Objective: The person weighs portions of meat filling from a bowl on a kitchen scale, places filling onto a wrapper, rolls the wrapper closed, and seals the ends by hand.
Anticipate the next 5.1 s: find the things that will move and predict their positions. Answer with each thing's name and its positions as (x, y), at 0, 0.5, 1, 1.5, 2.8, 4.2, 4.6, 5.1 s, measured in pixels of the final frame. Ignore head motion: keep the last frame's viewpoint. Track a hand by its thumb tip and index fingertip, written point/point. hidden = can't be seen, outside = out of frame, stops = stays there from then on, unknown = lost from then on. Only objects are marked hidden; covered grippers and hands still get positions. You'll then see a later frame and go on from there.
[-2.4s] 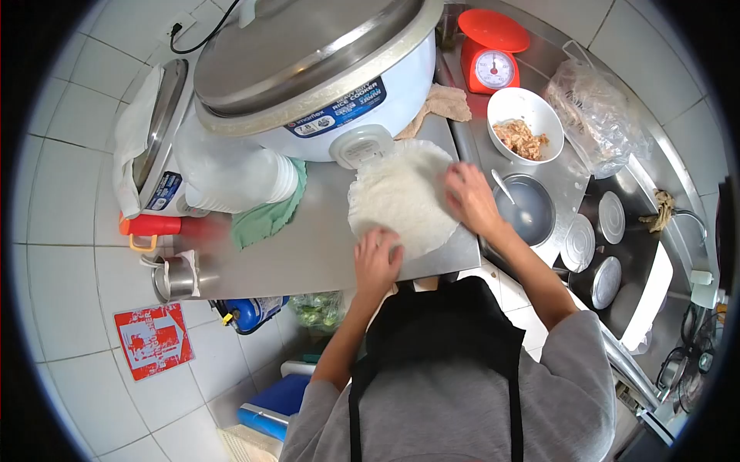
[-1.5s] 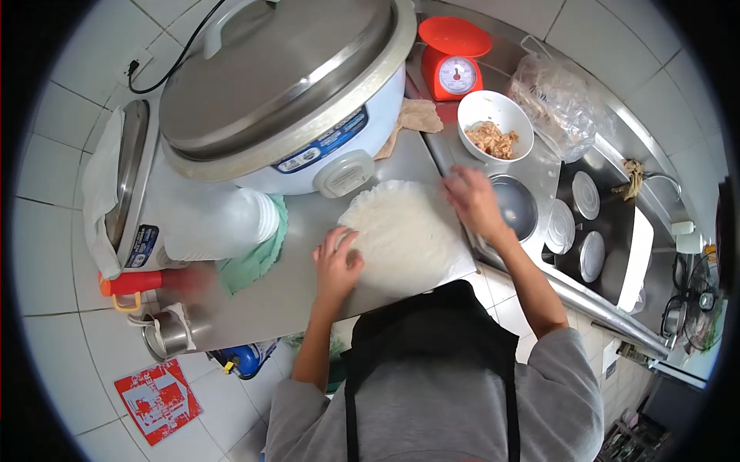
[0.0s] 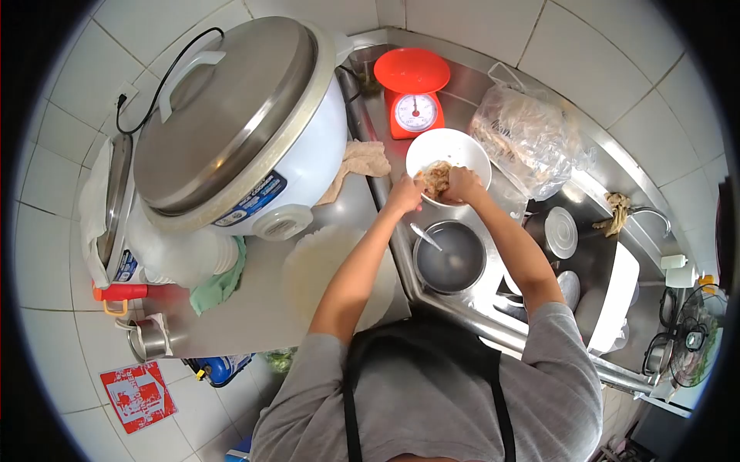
portion of meat filling: hidden (437, 160) (454, 154) (464, 150) (412, 71) stops
left hand: (419, 178)/(413, 182) (415, 182)/(414, 184) (419, 182)/(418, 183) (422, 186)/(420, 189) (402, 130)/(393, 125) (416, 165)/(408, 147) (418, 180)/(406, 152) (427, 179)/(420, 152)
right hand: (445, 201)/(454, 181) (437, 174)/(430, 155) (446, 163)/(453, 146) (458, 167)/(459, 141) (443, 130)/(436, 120) (445, 120)/(445, 120) (405, 74)/(401, 64) (414, 56)/(401, 51)

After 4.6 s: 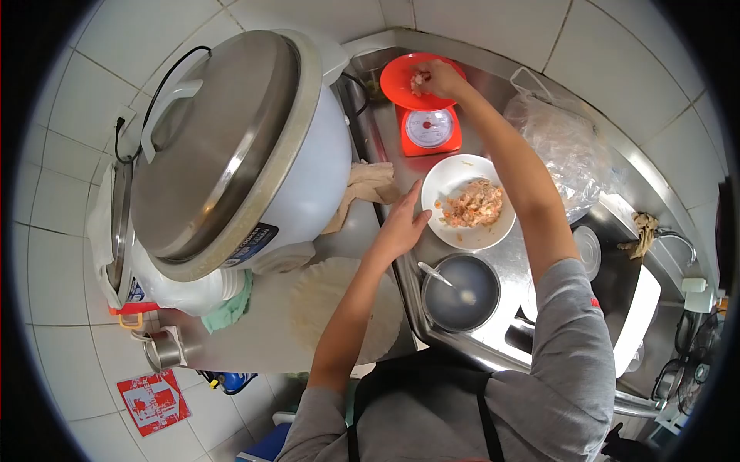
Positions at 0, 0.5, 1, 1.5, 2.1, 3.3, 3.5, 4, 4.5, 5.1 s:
portion of meat filling: (420, 82) (420, 82) (420, 82) (420, 82) (420, 82) (420, 82) (419, 83) (420, 83) (402, 164) (331, 323)
left hand: (430, 212)/(417, 179) (439, 212)/(431, 180) (435, 216)/(428, 185) (430, 219)/(425, 201) (429, 219)/(425, 199) (430, 217)/(427, 195) (421, 221)/(416, 197) (408, 238)/(400, 211) (314, 299)/(309, 280) (341, 339)/(335, 306)
right hand: (415, 84)/(411, 72) (424, 63)/(409, 57) (467, 162)/(458, 156) (492, 207)/(490, 205) (470, 122)/(467, 124) (417, 56)/(422, 55) (403, 66)/(407, 72) (411, 78)/(417, 71) (395, 152)/(381, 153) (337, 335)/(333, 318)

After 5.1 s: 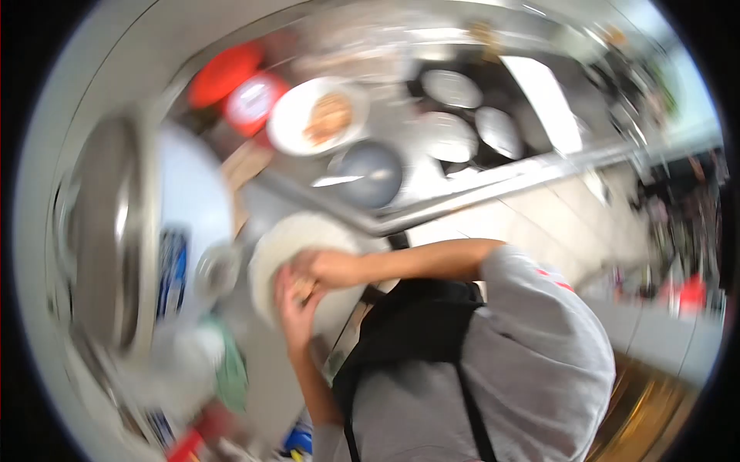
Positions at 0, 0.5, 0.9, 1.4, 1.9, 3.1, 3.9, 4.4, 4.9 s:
portion of meat filling: (303, 289) hidden hidden hidden hidden (310, 292) (315, 276) (314, 278) (313, 284)
left hand: (321, 291)/(288, 266) (348, 227)/(335, 203) (420, 143)/(411, 120) (493, 141)/(487, 119) unknown
right hand: (315, 292)/(298, 279) (305, 285)/(298, 273) (337, 226)/(333, 215) (433, 180)/(422, 172) unknown

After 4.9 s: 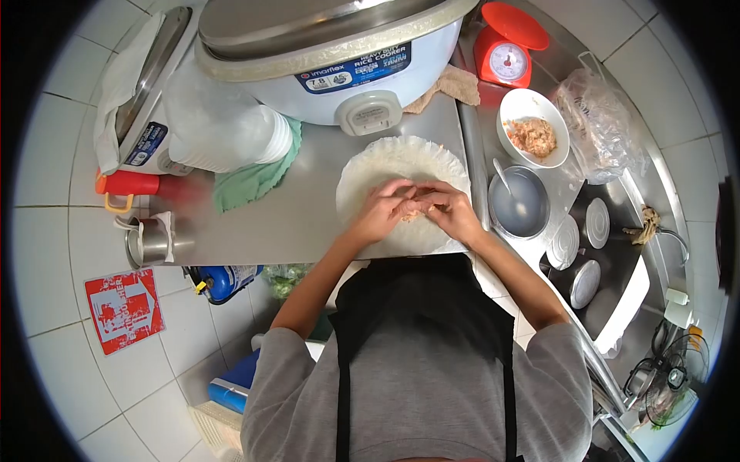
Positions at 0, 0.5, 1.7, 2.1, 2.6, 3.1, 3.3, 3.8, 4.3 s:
portion of meat filling: (410, 210) (412, 206) (419, 198) (405, 206) (419, 204) (426, 206) (432, 205) (419, 206) (411, 208)
left hand: (412, 210)/(414, 189) (407, 221)/(410, 195) (421, 216)/(417, 199) (388, 218)/(396, 202) (418, 218)/(420, 195) (431, 218)/(429, 194) (430, 219)/(429, 191) (417, 213)/(419, 196) (417, 216)/(417, 197)
right hand: (422, 210)/(416, 198) (422, 217)/(416, 193) (426, 204)/(417, 191) (426, 213)/(421, 197) (429, 212)/(424, 197) (440, 212)/(433, 193) (450, 213)/(444, 193) (427, 213)/(425, 201) (425, 214)/(419, 200)

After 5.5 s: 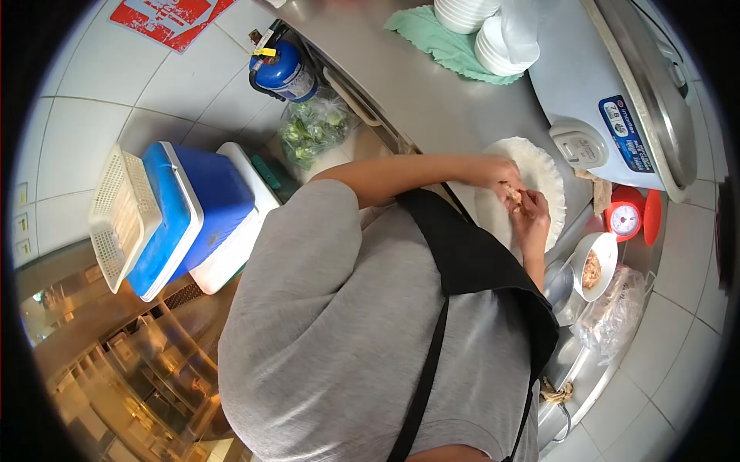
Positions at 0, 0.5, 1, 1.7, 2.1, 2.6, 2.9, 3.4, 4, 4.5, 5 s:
portion of meat filling: (513, 195) (506, 182) (509, 187) (520, 212) (528, 218) (527, 217) (520, 207) (522, 206) (523, 206) (530, 215) (528, 215)
left hand: (507, 203)/(523, 196) (500, 184)/(505, 180) (501, 187)/(515, 177) (511, 218)/(522, 210) (520, 228)/(533, 216) (525, 241)/(538, 229) (527, 246)/(536, 236) (510, 203)/(521, 192) (499, 180)/(513, 167) (509, 196)/(527, 185) (527, 232)/(540, 223)
right hand: (514, 205)/(521, 193) (508, 189)/(512, 179) (507, 196)/(521, 179) (520, 231)/(533, 214) (530, 236)/(543, 222) (537, 249)/(549, 230) (541, 250)/(556, 232) (523, 225)/(536, 213) (506, 190)/(515, 184) (536, 244)/(545, 233) (534, 245)/(544, 232)

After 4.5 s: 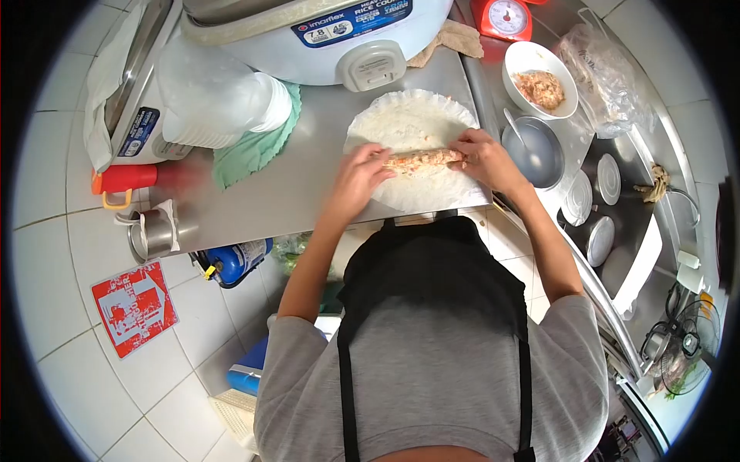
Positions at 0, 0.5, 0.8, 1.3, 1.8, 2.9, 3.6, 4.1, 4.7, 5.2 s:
left hand: (391, 175)/(389, 149) (440, 168)/(440, 146) (448, 170)/(447, 149) (459, 169)/(456, 149) (418, 170)/(412, 154) (418, 175)/(416, 150) (374, 180)/(372, 153) (395, 178)/(390, 150) (429, 169)/(427, 145) (415, 170)/(414, 143)
right hand: (457, 165)/(451, 148) (459, 164)/(451, 148) (462, 162)/(453, 147) (472, 155)/(468, 148) (459, 167)/(450, 139) (430, 167)/(426, 151) (383, 174)/(385, 160) (442, 169)/(440, 152) (457, 167)/(451, 145) (446, 144)/(441, 131)

